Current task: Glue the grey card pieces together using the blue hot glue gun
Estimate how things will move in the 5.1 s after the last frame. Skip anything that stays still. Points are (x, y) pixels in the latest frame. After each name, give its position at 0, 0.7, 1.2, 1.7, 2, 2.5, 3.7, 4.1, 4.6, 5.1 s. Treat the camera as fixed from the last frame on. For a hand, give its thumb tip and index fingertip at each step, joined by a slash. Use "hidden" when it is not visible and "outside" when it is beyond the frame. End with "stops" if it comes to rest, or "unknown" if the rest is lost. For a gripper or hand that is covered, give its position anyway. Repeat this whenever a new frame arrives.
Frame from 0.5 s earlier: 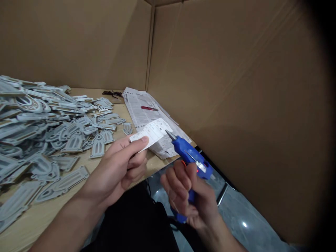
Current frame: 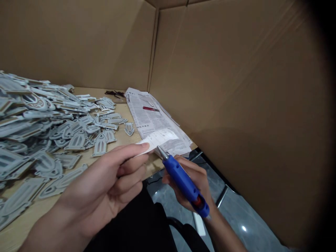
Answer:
blue hot glue gun: (184, 182) (192, 190) (184, 188) (181, 186) (179, 187) (181, 189) (203, 185) (202, 183) (203, 183) (239, 167)
white printed paper slip: (156, 140) (151, 141) (150, 142) (145, 141) (146, 143) (152, 150) hidden (160, 145) (158, 148) (143, 132)
left hand: (152, 146)/(122, 164) (155, 156)/(144, 172) (154, 154)/(145, 168) (158, 153)/(149, 161) (158, 159)/(147, 160) (160, 164)/(151, 165) unknown
right hand: (165, 179)/(163, 181) (176, 178)/(174, 187) (185, 172)/(178, 181) (185, 171)/(178, 177) (183, 172)/(178, 178) (183, 176)/(181, 181) (184, 188)/(186, 197) (183, 186)/(187, 195) (183, 185)/(196, 197) (224, 185)/(217, 198)

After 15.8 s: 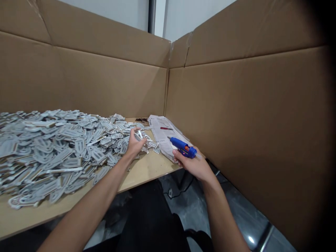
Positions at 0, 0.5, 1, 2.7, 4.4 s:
blue hot glue gun: (183, 147) (188, 145) (189, 145) (191, 145) (168, 154)
bunch of grey card pieces: (142, 137) (137, 134) (138, 134) (147, 144) hidden
left hand: (146, 140)/(141, 130) (139, 132)/(134, 128) (135, 126)/(137, 128) unknown
right hand: (173, 151)/(177, 158) (177, 148)/(181, 156) (178, 147)/(181, 155) (181, 148)/(184, 157) (162, 157)/(167, 160)

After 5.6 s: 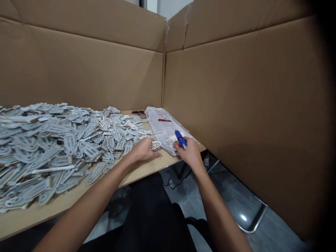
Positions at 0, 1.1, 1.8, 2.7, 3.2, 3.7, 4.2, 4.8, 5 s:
blue hot glue gun: (181, 139) (174, 138) (170, 141) (174, 138) (168, 141) (167, 143) stops
grey arched card piece: (155, 145) (151, 142) (153, 144) (157, 143) (158, 147) (156, 146) (152, 138) stops
grey arched card piece: (171, 143) (165, 144) (162, 149) (163, 143) hidden hidden hidden hidden hidden
left hand: (162, 154)/(157, 149) (159, 151)/(157, 150) (163, 154)/(159, 151) (164, 153)/(165, 141) (159, 158)/(165, 145) (162, 153)/(164, 143) (158, 146)/(159, 139) (158, 146)/(162, 136) (158, 147)/(163, 136)
right hand: (175, 144)/(179, 145) (166, 148)/(168, 144) (164, 145)/(172, 146) (165, 141)/(171, 142) (164, 146)/(168, 146) (162, 146)/(167, 146) (161, 148)/(171, 152) (159, 149)/(167, 152) (160, 149)/(165, 151)

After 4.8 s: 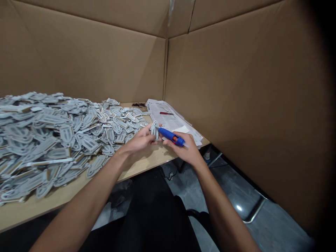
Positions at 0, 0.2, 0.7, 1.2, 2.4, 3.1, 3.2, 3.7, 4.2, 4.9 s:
blue hot glue gun: (171, 137) (171, 136) (173, 136) (173, 135) (187, 127) (189, 126) (188, 126) (190, 127) (195, 127) (186, 132)
grey arched card piece: (155, 130) (155, 130) (156, 130) (156, 131) (157, 130) (163, 137) (164, 138) (158, 130) (159, 132) (154, 131)
left hand: (160, 139)/(165, 128) (160, 139)/(165, 128) (160, 140)/(166, 127) (161, 139)/(165, 128) (161, 136)/(162, 131) (165, 141)/(161, 136) (165, 144)/(162, 139) (160, 134)/(159, 130) (159, 133)/(153, 136) (158, 130)/(156, 132)
right hand: (163, 141)/(170, 145) (163, 141)/(168, 144) (164, 140)/(169, 144) (164, 141)/(171, 146) (179, 124)/(175, 136) (183, 123)/(179, 137) (180, 124)/(177, 137) (184, 123)/(181, 138) (198, 124)/(189, 140) (183, 132)/(177, 144)

